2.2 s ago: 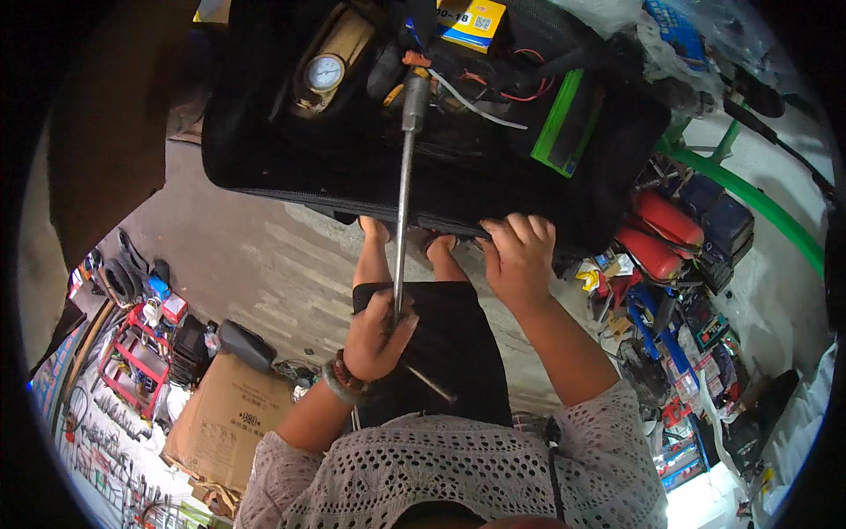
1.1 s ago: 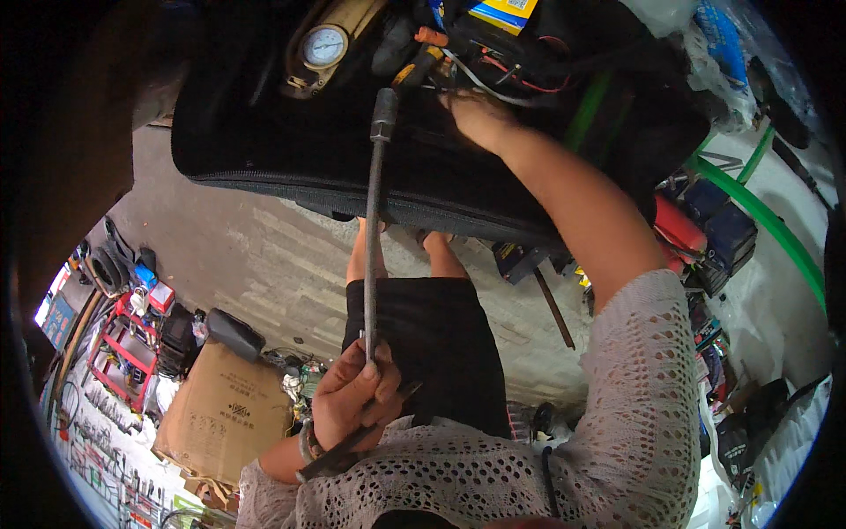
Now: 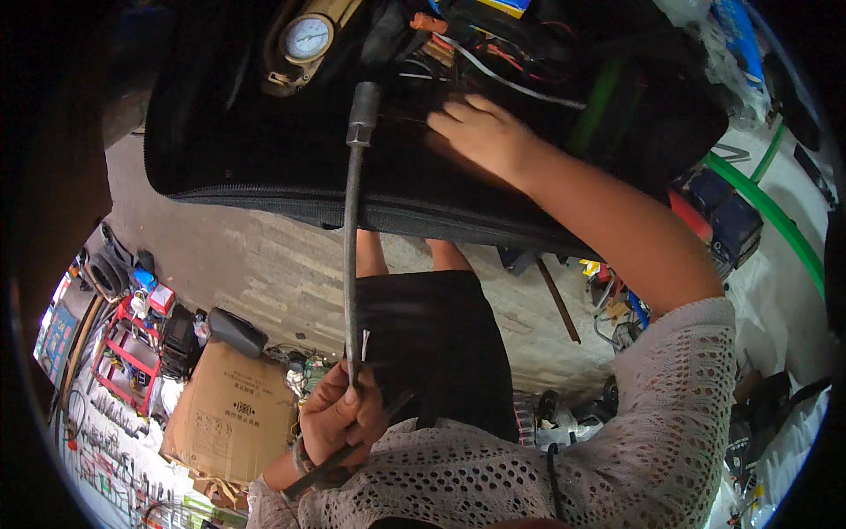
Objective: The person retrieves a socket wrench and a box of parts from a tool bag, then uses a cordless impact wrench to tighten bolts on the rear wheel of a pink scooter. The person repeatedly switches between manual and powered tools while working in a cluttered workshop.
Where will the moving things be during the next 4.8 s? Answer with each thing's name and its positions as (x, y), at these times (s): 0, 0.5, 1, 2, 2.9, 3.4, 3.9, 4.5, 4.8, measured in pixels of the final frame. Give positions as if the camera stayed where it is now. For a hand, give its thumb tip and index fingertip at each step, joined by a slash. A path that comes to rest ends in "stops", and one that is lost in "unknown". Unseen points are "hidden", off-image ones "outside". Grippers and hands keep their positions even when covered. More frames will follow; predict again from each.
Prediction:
T-handle socket wrench: (350, 258) (344, 252) (351, 257) (360, 272) (347, 263) (362, 245) (356, 235) (353, 258) (342, 273)
yellow and blue parts box: (505, 5) (486, 3) (467, 0) (527, 102) (572, 182) (506, 90) stops
thick dark stepped socket: hidden hidden hidden hidden hidden hidden hidden (582, 70) (577, 154)
left hand: (345, 390)/(362, 376) (346, 390)/(363, 378) (353, 385)/(368, 367) (357, 373)/(374, 365) (349, 371)/(366, 358) (352, 375)/(366, 366) (357, 373)/(369, 363) (362, 359)/(373, 347) (370, 345)/(376, 338)
right hand: (443, 142)/(432, 126) (514, 80)/(509, 68) (508, 55)/(486, 27) (583, 142)/(541, 54) (615, 126)/(574, 107) (509, 7)/(512, 1) (491, 6)/outside (642, 94)/(639, 72) (660, 238)/(641, 191)

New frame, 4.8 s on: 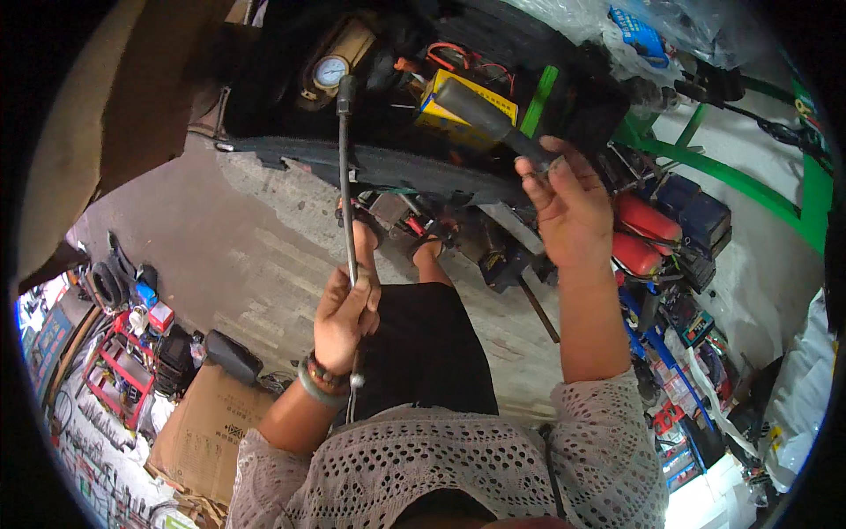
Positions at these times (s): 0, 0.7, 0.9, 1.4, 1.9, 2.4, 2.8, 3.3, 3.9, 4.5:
T-handle socket wrench: (348, 218) (352, 217) (361, 210) (404, 207) (470, 292) (466, 299) (487, 299) (474, 290) (491, 278) (558, 233)
thick dark stepped socket: (492, 123) (553, 195) (569, 211) (588, 246) (544, 308) (543, 234) (560, 214) hidden hidden hidden
left hand: (363, 276)/(368, 273) (370, 264)/(374, 262) (378, 261)/(380, 257) (418, 256)/(418, 256) (465, 343)/(464, 340) (464, 346)/(462, 346) (487, 337)/(485, 337) (478, 326)/(476, 327) (493, 314)/(492, 314) (569, 254)/(566, 243)
right hand: (559, 163)/(543, 141) (576, 236)/(542, 231) (588, 250)/(560, 246) (602, 275)/(579, 277) (555, 325)/(538, 321) (551, 253)/(549, 254) (567, 227)/(568, 224) (552, 203)/(554, 188) (580, 215)/(585, 206) (573, 278)/(571, 264)

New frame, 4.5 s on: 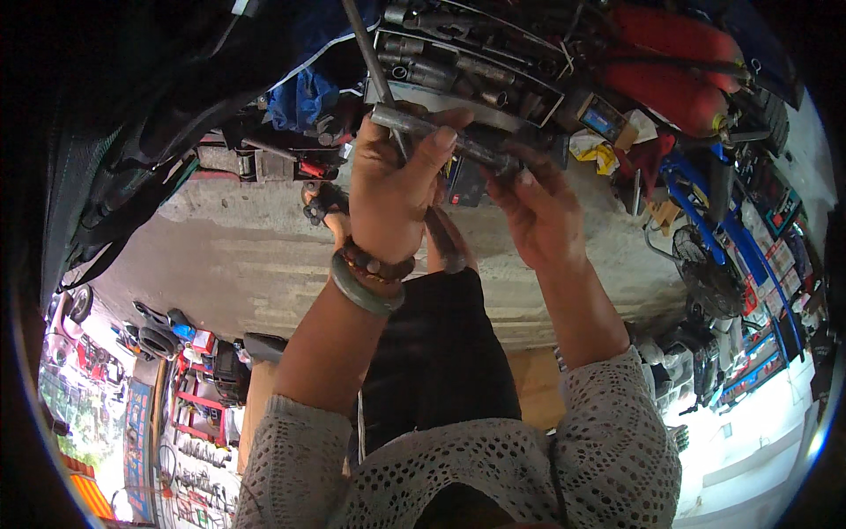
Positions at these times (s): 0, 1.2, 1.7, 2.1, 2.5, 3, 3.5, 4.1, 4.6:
T-handle socket wrench: (386, 99) (387, 146) (387, 139) (392, 134) (421, 95) (438, 67) (374, 195) (189, 415) (162, 474)
slim silver deep socket: (443, 138) (409, 200) (410, 199) (412, 202) (440, 118) (479, 103) (473, 74) (187, 440) (155, 479)
left hand: (449, 133)/(436, 109) (426, 206)/(416, 180) (425, 201)/(415, 180) (429, 207)/(417, 192) (457, 117)/(451, 110) (474, 97)/(466, 93) (401, 258)/(396, 249) (225, 454)/(225, 437) (183, 492)/(172, 480)
right hand: (520, 177)/(511, 146) (459, 242)/(445, 210) (500, 88)/(500, 78) (477, 65)/(484, 52) (544, 66)/(549, 46) (499, 110)/(499, 100) (494, 93)/(480, 70) (165, 452)/(148, 413) (166, 490)/(168, 482)

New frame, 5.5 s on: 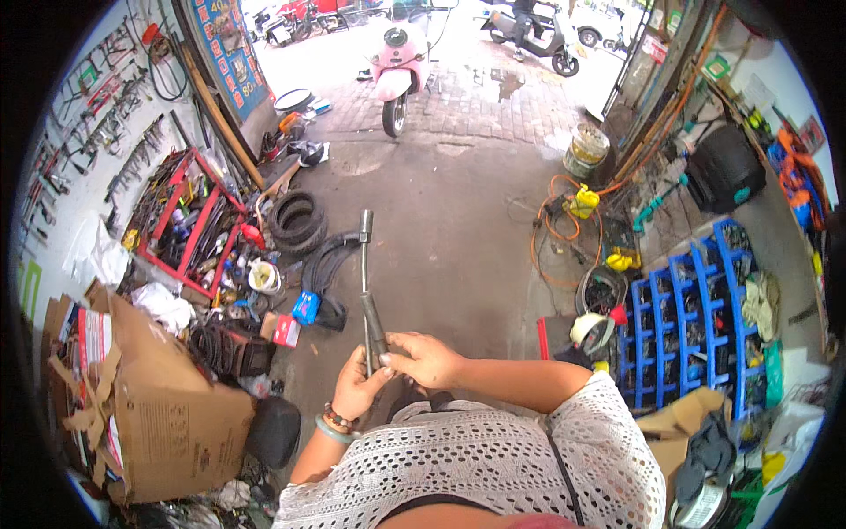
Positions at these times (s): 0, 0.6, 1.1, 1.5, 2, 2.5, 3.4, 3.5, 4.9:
T-handle socket wrench: (365, 291) (332, 69) (320, 40) (317, 27) (302, 28) (311, 17) outside outside (375, 4)
slim silver deep socket: (375, 331) (330, 129) (320, 83) (317, 56) (305, 47) (314, 25) (335, 11) (336, 10) (387, 9)
left hand: (387, 367)/(383, 351) (333, 142)/(333, 143) (321, 89)/(320, 90) (318, 60)/(318, 61) (306, 49)/(306, 50) (312, 26)/(315, 28) (329, 12)/(331, 13) (331, 12)/(332, 12) (385, 9)/(383, 10)
right hand: (387, 354)/(380, 344) (463, 118)/(462, 120) (373, 60)/(372, 62) (366, 39)/(365, 43) (331, 31)/(330, 34) (335, 29)/(334, 33) (343, 11)/(343, 14) (342, 11)/(342, 13) (377, 13)/(378, 14)

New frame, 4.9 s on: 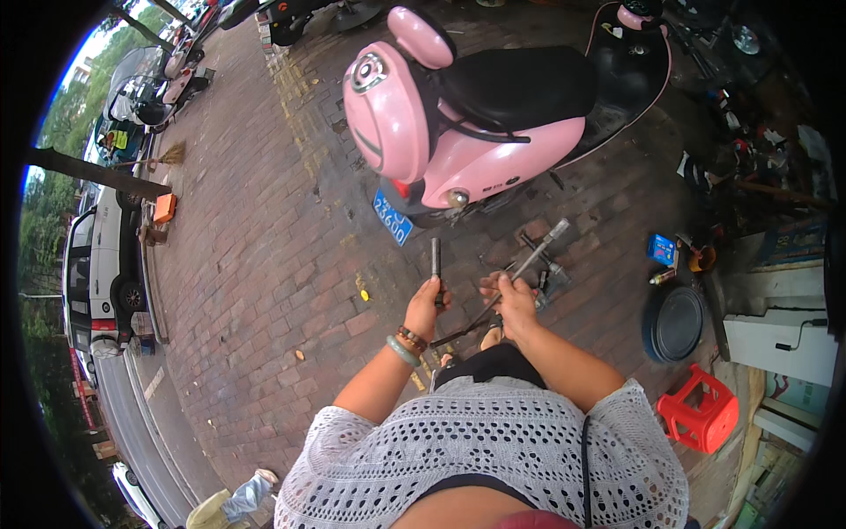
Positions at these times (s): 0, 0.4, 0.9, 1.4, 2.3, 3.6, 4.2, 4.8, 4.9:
T-handle socket wrench: (513, 278) (570, 274) (571, 309) (571, 297) stops
slim silver deep socket: (436, 268) (480, 259) (488, 253) (482, 242) (488, 245) (493, 237) (488, 216) stops
cordless impact wrench: (547, 272) (547, 272) (547, 272) (547, 272) (560, 298) (509, 267) (499, 250) stops
left hand: (436, 280)/(444, 289) (476, 262)/(483, 274) (486, 258)/(487, 265) (483, 251)/(483, 253) (490, 251)/(490, 250) (502, 239)/(499, 242) (496, 221)/(495, 222) stops
right hand: (504, 275)/(494, 277) (569, 281)/(568, 277) (570, 316)/(574, 312) (561, 292)/(572, 297) (561, 303)/(563, 303) (505, 268)/(502, 268) (493, 249)/(489, 247) stops

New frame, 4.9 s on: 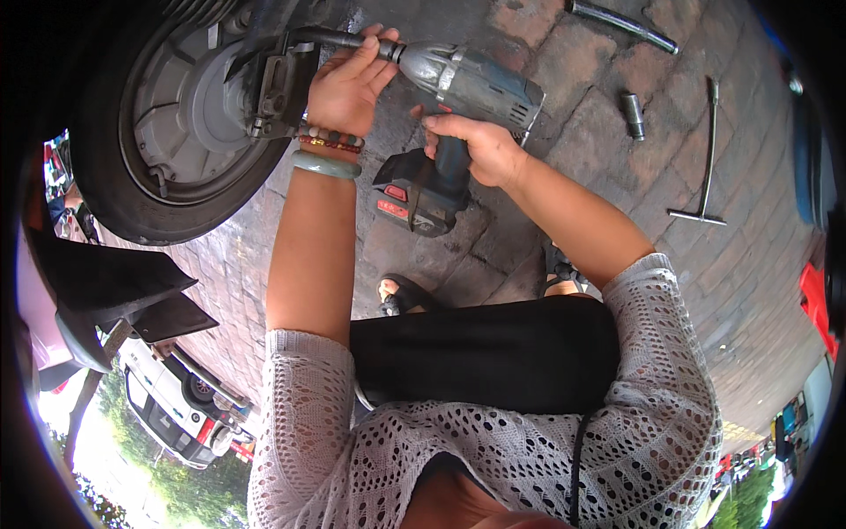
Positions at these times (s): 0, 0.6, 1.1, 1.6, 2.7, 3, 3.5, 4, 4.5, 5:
slim silver deep socket: (346, 41) (341, 42) (325, 36) (338, 32) (342, 40) (345, 42) (340, 40) (363, 52) (340, 42) (348, 42)
cordless impact wrench: (456, 116) (451, 121) (463, 78) (458, 92) (447, 113) (441, 117) (454, 110) (467, 135) (455, 112) (451, 121)
left hand: (367, 40)/(379, 30) (349, 33)/(361, 34) (321, 33)/(342, 30) (321, 41)/(336, 39) (320, 40)/(346, 36) (324, 38)/(354, 28) (328, 35)/(342, 31) (364, 47)/(376, 42) (329, 39)/(347, 34) (324, 36)/(348, 28)
right hand: (431, 120)/(415, 116) (419, 112)/(409, 122) (419, 100)/(419, 83) (415, 108)/(409, 107) (411, 119)/(404, 118) (408, 124)/(404, 124) (423, 113)/(408, 109) (446, 132)/(426, 130) (422, 123)/(411, 113) (415, 128)/(410, 125)

